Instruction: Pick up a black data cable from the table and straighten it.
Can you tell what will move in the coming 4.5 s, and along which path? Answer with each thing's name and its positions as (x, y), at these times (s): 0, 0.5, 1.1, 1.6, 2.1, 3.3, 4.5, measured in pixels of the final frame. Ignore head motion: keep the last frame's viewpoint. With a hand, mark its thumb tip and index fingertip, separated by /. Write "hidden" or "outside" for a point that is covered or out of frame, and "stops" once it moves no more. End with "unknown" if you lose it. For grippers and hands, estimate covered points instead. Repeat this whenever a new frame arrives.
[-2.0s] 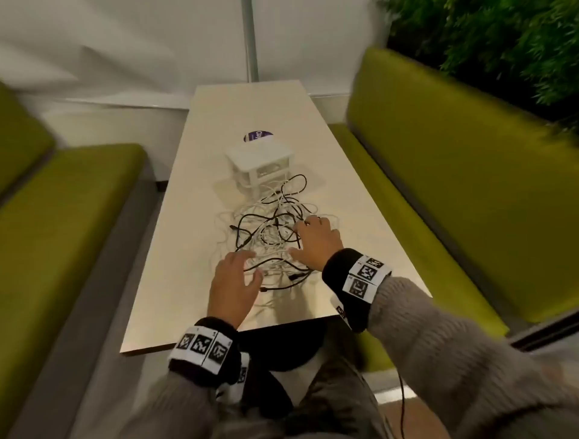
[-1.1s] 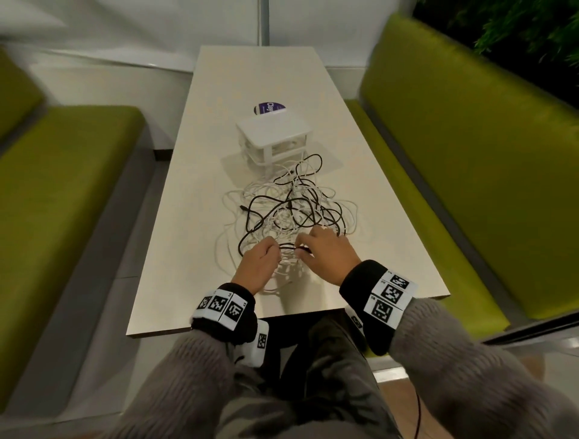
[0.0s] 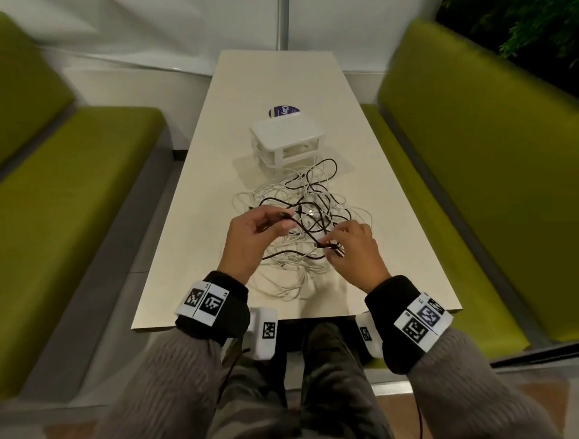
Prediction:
black data cable: (306, 230) (312, 223) (351, 231) (346, 241) (348, 239) (346, 196) (382, 169)
left hand: (293, 223)/(292, 215) (320, 241)/(330, 230) (319, 252)/(324, 258) (306, 242)/(302, 250) (303, 240)/(297, 248) (299, 228)/(299, 244) (317, 217)/(322, 228)
right hand: (324, 247)/(319, 239) (318, 208)/(312, 212) (402, 159)/(389, 173) (398, 189)/(389, 203) (431, 189)/(419, 199) (402, 163)/(416, 170) (403, 140)/(392, 147)

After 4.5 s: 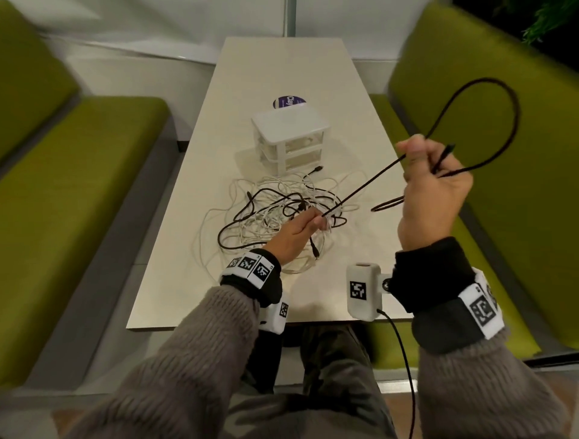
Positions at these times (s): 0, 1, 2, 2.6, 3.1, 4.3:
black data cable: (389, 168) (332, 208) (310, 192) (388, 169) (344, 189) (318, 159)
left hand: (319, 217)/(324, 228) (311, 221)/(313, 231) (313, 208)/(320, 214) (312, 213)/(317, 220) (312, 216)/(318, 215) (265, 179)/(273, 195)
right hand: (413, 137)/(401, 145) (334, 205)/(337, 227) (311, 199)/(315, 208) (397, 149)/(393, 162) (314, 200)/(324, 208) (351, 174)/(342, 191)

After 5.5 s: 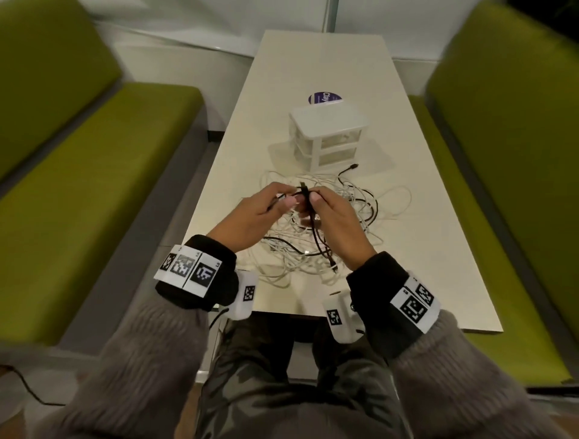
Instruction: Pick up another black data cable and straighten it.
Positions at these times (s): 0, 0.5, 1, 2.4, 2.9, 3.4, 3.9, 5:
black data cable: (310, 217) (293, 196) (288, 237) (320, 251) (301, 251) (328, 249) (311, 259) (325, 226)
black data cable: (280, 241) (280, 241) (280, 241) (280, 241) (280, 241) (313, 186) (319, 180) (345, 201)
left hand: (295, 197)/(299, 197) (255, 179)/(262, 190) (301, 217)/(298, 197) (339, 203)/(331, 205) (323, 236)/(329, 244) (330, 242)/(337, 245) (335, 217)/(334, 216) (329, 207)/(325, 205)
right hand: (312, 193)/(294, 196) (334, 183)/(320, 217) (345, 184)/(338, 188) (399, 205)/(397, 209) (394, 201)/(392, 204) (398, 202)/(393, 204) (382, 202)/(377, 205) (407, 187)/(395, 191)

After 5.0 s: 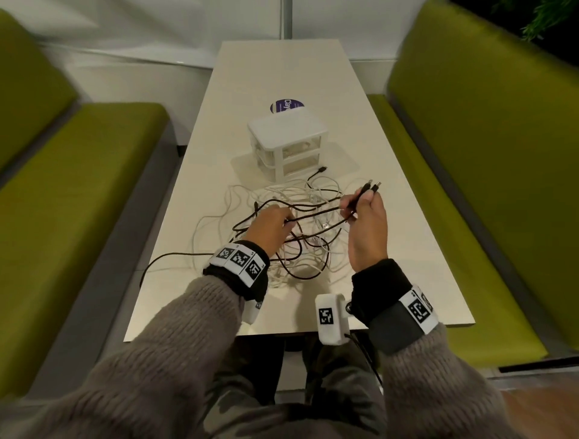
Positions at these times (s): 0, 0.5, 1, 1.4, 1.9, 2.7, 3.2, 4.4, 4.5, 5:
black data cable: (289, 240) (277, 252) (275, 262) (274, 261) (266, 263) (273, 271) (273, 251) (280, 258) (277, 262) (287, 247)
black data cable: (303, 215) (313, 218) (305, 209) (300, 217) (306, 214) (298, 212) (308, 206) (305, 213) (305, 213) (338, 198)
left hand: (295, 218)/(291, 217) (298, 218)/(292, 216) (306, 200)/(309, 214) (310, 203)/(308, 220) (281, 226)/(290, 225) (307, 210)/(306, 215) (259, 218)/(272, 219) (306, 202)/(304, 218) (306, 201)/(306, 217) (303, 211)/(305, 218)
right hand: (366, 193)/(353, 198) (392, 189)/(380, 194) (317, 186)/(317, 196) (311, 198)/(306, 210) (368, 184)/(355, 192) (303, 206)/(307, 224) (368, 175)/(360, 188) (304, 203)/(308, 221) (306, 201)/(308, 215) (392, 173)/(382, 188)

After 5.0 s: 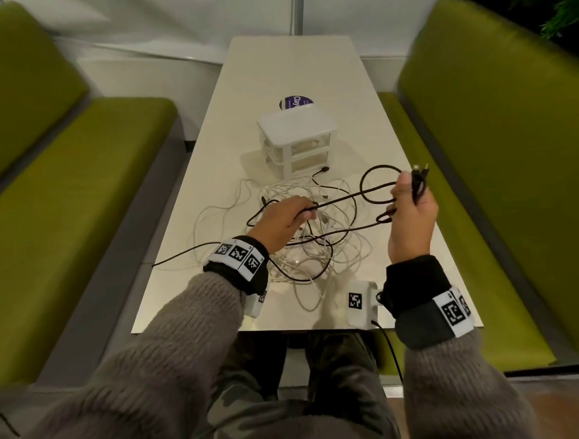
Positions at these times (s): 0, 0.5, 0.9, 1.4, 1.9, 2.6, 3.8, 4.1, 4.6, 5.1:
black data cable: (294, 244) (289, 258) (291, 263) (299, 239) (294, 244) (288, 261) (296, 266) (293, 260) (295, 236) (287, 260)
black data cable: (348, 196) (353, 151) (329, 186) (369, 181) (396, 178) (337, 193) (341, 185) (365, 184) (432, 173) (370, 176)
left hand: (312, 209)/(313, 215) (314, 192)/(318, 197) (316, 208)/(322, 205) (318, 208)/(315, 210) (309, 198)/(309, 205) (323, 193)/(320, 206) (331, 203)/(330, 215) (331, 209)/(327, 211) (316, 186)/(319, 196) (324, 191)/(331, 192)
right hand: (403, 172)/(393, 187) (381, 176)/(373, 188) (313, 190)/(323, 206) (368, 176)/(364, 176) (416, 172)/(412, 168) (325, 191)/(329, 203) (325, 188)/(328, 194) (349, 181)/(344, 191) (424, 163)/(412, 169) (358, 169)/(344, 188)

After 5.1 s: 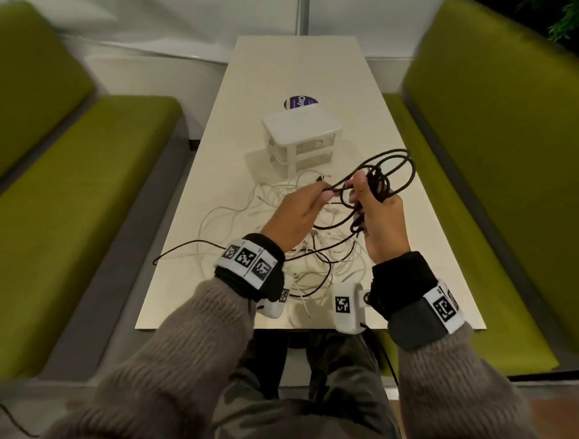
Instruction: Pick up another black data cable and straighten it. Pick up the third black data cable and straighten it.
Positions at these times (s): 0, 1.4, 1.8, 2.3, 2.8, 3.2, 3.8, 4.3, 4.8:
black data cable: (291, 259) (197, 269) (261, 235) (240, 258) (251, 236) (253, 250) (285, 263) (271, 247) (281, 238)
black data cable: (375, 177) (216, 247) (260, 205) (244, 265) (251, 234) (253, 246) (286, 251) (271, 243) (281, 235)
black data cable: (327, 262) (327, 262) (327, 262) (327, 262) (327, 262) (327, 262) (320, 259) (310, 254) (274, 230)
left hand: (329, 191)/(336, 192) (324, 243)/(322, 241) (243, 230)/(240, 252) (239, 233)/(245, 208) (224, 230)/(217, 255) (212, 248)/(210, 252) (266, 261)/(254, 265) (258, 170)/(254, 174) (218, 102)/(230, 87)
right hand: (363, 169)/(349, 188) (336, 185)/(325, 185) (379, 181)/(372, 178) (362, 179)/(355, 178) (412, 170)/(409, 165) (416, 185)/(409, 183) (410, 192)/(400, 188) (412, 195)/(404, 191) (412, 195)/(400, 197)

